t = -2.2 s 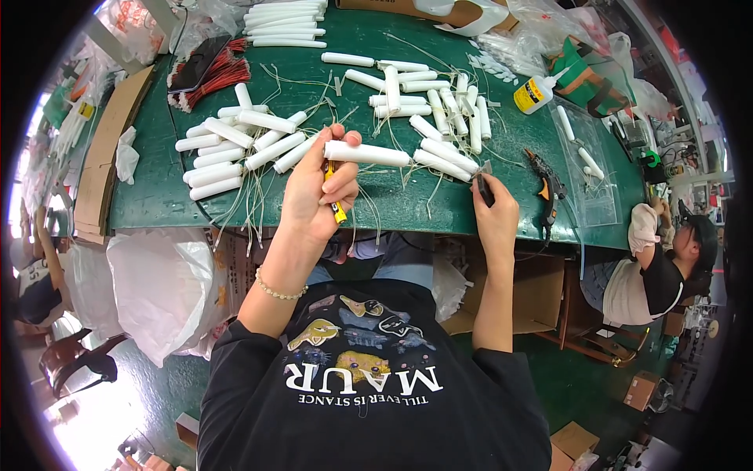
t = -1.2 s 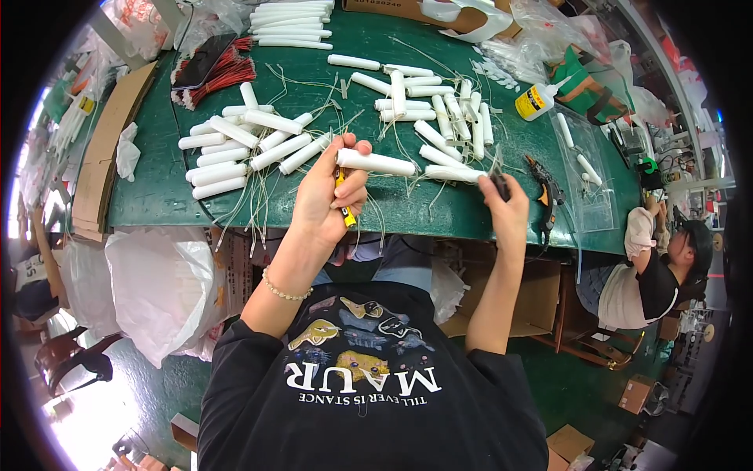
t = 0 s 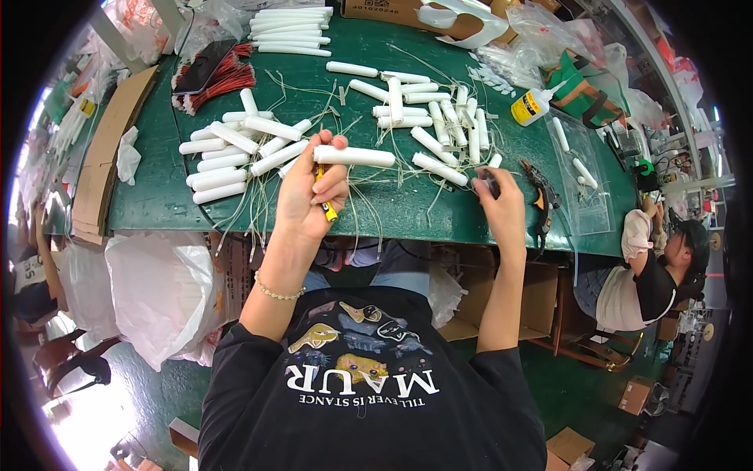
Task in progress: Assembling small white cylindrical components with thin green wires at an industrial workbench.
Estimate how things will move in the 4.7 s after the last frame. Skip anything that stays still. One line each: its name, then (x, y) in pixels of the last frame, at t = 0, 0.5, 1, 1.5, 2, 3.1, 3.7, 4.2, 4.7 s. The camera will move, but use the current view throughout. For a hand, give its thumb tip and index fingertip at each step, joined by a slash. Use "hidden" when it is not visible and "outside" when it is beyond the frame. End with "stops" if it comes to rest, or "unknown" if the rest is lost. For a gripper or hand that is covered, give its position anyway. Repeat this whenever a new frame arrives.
yellow and black tool: (326, 204) (304, 204) (304, 204) (311, 206) (313, 192) (315, 181) (308, 178) (276, 225) (331, 273)
black remote control: (488, 183) (496, 181) (495, 188) (462, 164) (475, 175) (475, 186) (493, 182) (489, 167) (435, 238)
white cylinder with wires: (354, 157) (332, 147) (332, 149) (339, 153) (341, 142) (337, 131) (327, 129) (309, 156) (374, 222)
white cylinder with wires: (440, 170) (440, 170) (440, 170) (440, 170) (431, 172) (448, 174) (468, 161) (460, 145) (467, 149)
left hand: (314, 137)/(325, 138) (287, 130)/(298, 129) (289, 133)/(297, 134) (295, 134)/(306, 134) (296, 121)/(310, 123) (294, 116)/(308, 114) (284, 117)/(296, 115) (253, 127)/(261, 128) (325, 171)/(351, 181)
right hand: (479, 181)/(485, 173) (480, 174)/(481, 171) (481, 178)/(490, 173) (452, 166)/(461, 149) (459, 173)/(462, 171) (469, 190)/(476, 175) (479, 180)/(488, 167) (478, 161)/(489, 160) (410, 239)/(417, 200)

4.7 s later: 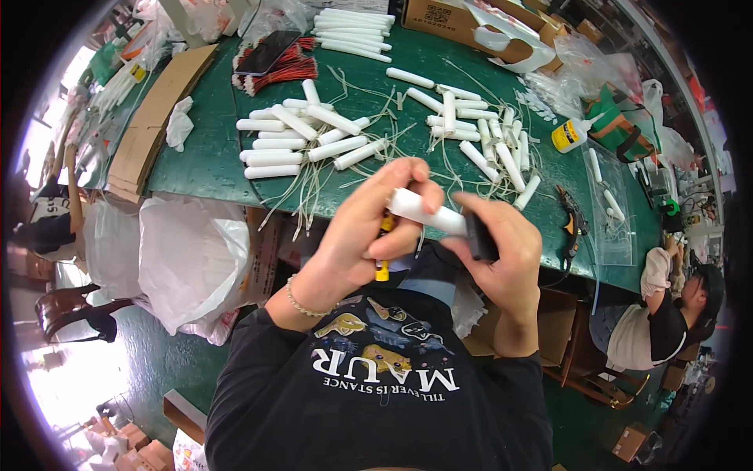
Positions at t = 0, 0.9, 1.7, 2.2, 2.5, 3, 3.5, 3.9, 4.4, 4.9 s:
yellow and black tool: (384, 253) (397, 232) hidden hidden hidden hidden hidden (335, 214) (318, 210) (323, 213)
black remote control: (479, 237) (447, 281) (458, 275) (440, 281) (481, 285) (450, 301) (431, 258) (423, 217) (433, 114) (519, 112)
white cylinder with wires: (428, 213) (421, 249) (438, 243) (412, 250) (403, 253) (401, 249) (397, 224) (371, 199) (308, 146) (308, 146)
white cylinder with wires: (448, 112) (448, 112) (448, 112) (448, 112) (448, 112) (448, 112) (448, 112) (448, 112) (465, 100) (487, 84)
left hand: (392, 161)/(415, 173) (386, 185)/(417, 192) (423, 215)/(449, 216) (394, 219)/(409, 248) (385, 219)/(394, 247) (383, 213)/(394, 239) (371, 191)/(378, 198) (310, 166)/(308, 166) (310, 161)/(324, 163) (318, 153)/(334, 153)
right hand: (456, 235)/(468, 199) (417, 278)/(431, 259) (434, 266)/(449, 250) (417, 276)/(439, 252) (470, 277)/(475, 267) (462, 285)/(445, 282) (406, 253)/(424, 232) (383, 207)/(388, 187) (429, 122)/(431, 101) (509, 109)/(519, 85)

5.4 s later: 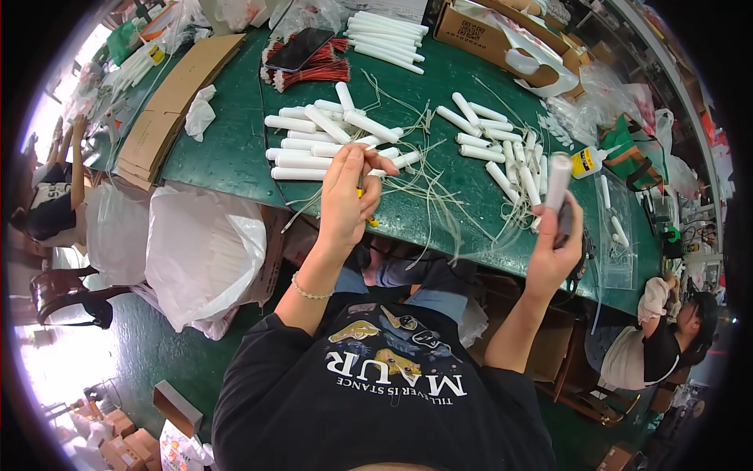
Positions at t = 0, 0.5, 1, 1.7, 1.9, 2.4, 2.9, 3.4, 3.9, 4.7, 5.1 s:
yellow and black tool: (368, 214) (435, 235) (432, 216) (447, 215) hidden hidden hidden hidden hidden (347, 205) (356, 210)
black remote control: (564, 220) (539, 243) (479, 270) (471, 266) (477, 259) (476, 263) (482, 279) (430, 306) (482, 287) (448, 176) (478, 115)
white cylinder with wires: (557, 183) (537, 207) (454, 248) (454, 238) (462, 232) (457, 233) (425, 215) (403, 190) (426, 219) (399, 159) (391, 143)
left hand: (357, 149)/(375, 156) (436, 170)/(453, 181) (417, 151)/(434, 154) (438, 188)/(456, 192) (449, 196)/(463, 206) (444, 204)/(466, 220) (401, 180)/(415, 200) (369, 166)/(376, 172) (391, 187)/(398, 195) (316, 159)/(323, 158) (336, 156)/(352, 163)
right hand: (548, 206)/(558, 188) (532, 226)/(528, 208) (463, 269)/(470, 251) (452, 261)/(460, 245) (458, 253)/(466, 238) (457, 256)/(469, 237) (469, 272)/(473, 253) (438, 295)/(423, 291) (450, 287)/(469, 263) (415, 175)/(427, 160) (474, 115)/(488, 110)

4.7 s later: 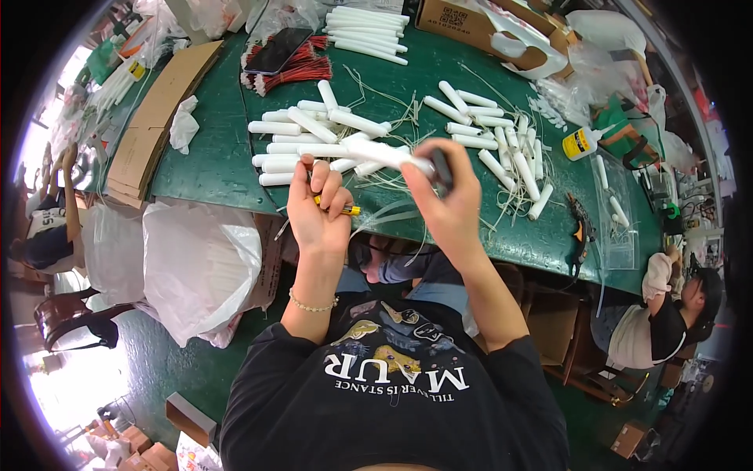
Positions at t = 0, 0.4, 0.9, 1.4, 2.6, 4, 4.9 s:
yellow and black tool: (339, 206) (349, 210) (335, 205) (388, 221) hidden hidden hidden
black remote control: (441, 170) (468, 103) (577, 137) (468, 271) (459, 267) (450, 294) (456, 289)
white cylinder with wires: (388, 155) (379, 138) stops
white cylinder with wires: (453, 97) (450, 93) (566, 86) (428, 245) (428, 235) (418, 254) (415, 250)
left hand: (303, 162)/(311, 160) (324, 157)/(341, 162) (293, 165)/(307, 160) (347, 146)/(366, 145) (393, 202)/(414, 207) (396, 225)/(413, 249) (395, 223)/(410, 243)
right hand: (406, 171)/(418, 154) (464, 103)/(478, 98) (558, 119)/(557, 108) (447, 267)/(450, 255) (441, 255)/(444, 247) (462, 279)/(447, 273) (460, 277)/(450, 269)

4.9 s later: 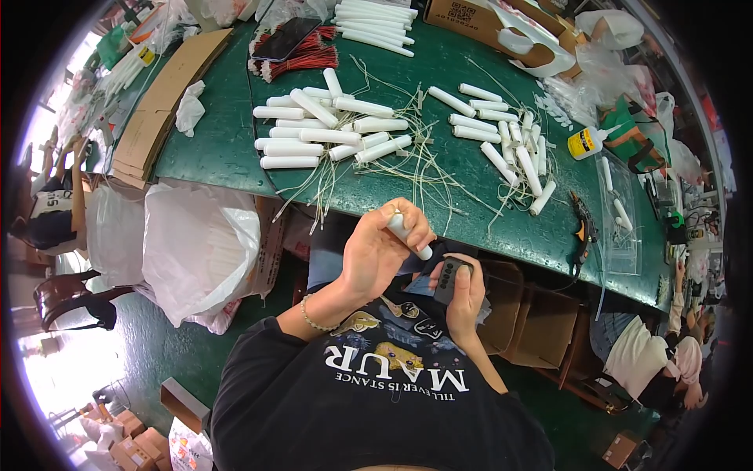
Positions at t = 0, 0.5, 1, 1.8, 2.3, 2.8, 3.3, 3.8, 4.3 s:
yellow and black tool: hidden hidden (329, 198) (336, 201) (334, 201) (392, 202) hidden hidden hidden
black remote control: (451, 280) (433, 243) (417, 182) (470, 82) (620, 159) (461, 221) (450, 238) (466, 228) (460, 226)
white cylinder with wires: (408, 235) (400, 211) (362, 169) (326, 138) stops
white cylinder with wires: (452, 101) (452, 101) (452, 101) (448, 69) (557, 113) (439, 208) stops
left hand: (388, 207)/(403, 228) (376, 185)/(381, 187) (279, 154)/(285, 153) (318, 141)/(333, 148) (311, 144)/(326, 149) (344, 114)/(366, 118) (430, 155)/(451, 166) (435, 194)/(456, 202) (435, 200)/(456, 199)
right hand: (455, 267)/(446, 259) (412, 234)/(425, 220) (375, 173)/(389, 155) (463, 87)/(475, 79) (574, 136)/(588, 117) (439, 221)/(443, 194) (430, 236)/(433, 210) (443, 225)/(449, 200) (441, 222)/(452, 198)

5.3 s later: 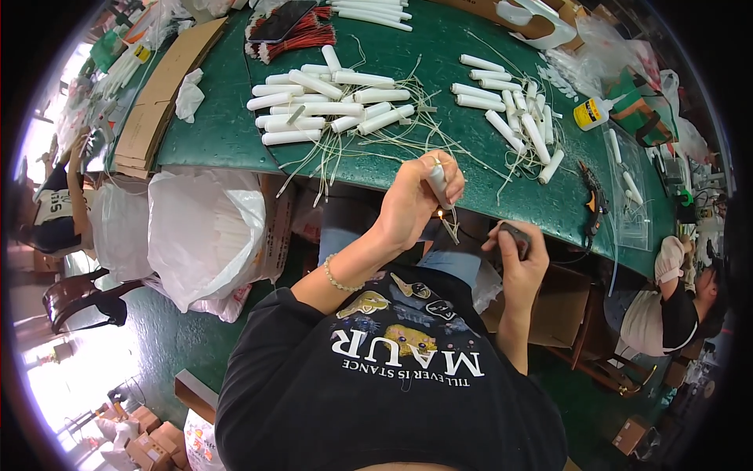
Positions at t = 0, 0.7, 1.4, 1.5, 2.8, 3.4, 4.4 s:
yellow and black tool: hidden hidden (357, 174) (358, 174) (353, 177) (363, 185) (375, 170)
black remote control: (514, 240) (505, 231) (461, 111) (454, 97) (634, 180) (488, 232) (451, 233)
white cylinder with wires: (535, 139) (535, 139) (535, 139) (535, 139) (636, 142) (452, 214) (420, 211)
white cylinder with wires: (438, 185) (438, 188) (384, 106) (380, 89) stops
left hand: (428, 160)/(445, 180) (413, 156)/(433, 170) (339, 121)/(346, 111) (337, 121)/(346, 112) (332, 127)/(347, 121) (332, 113)/(353, 109) (344, 141)/(369, 130)
right hand: (503, 232)/(503, 224) (489, 223)/(496, 207) (428, 108)/(432, 98) (419, 95)/(422, 87) (622, 158)/(622, 151) (466, 234)/(470, 214) (429, 232)/(436, 216)

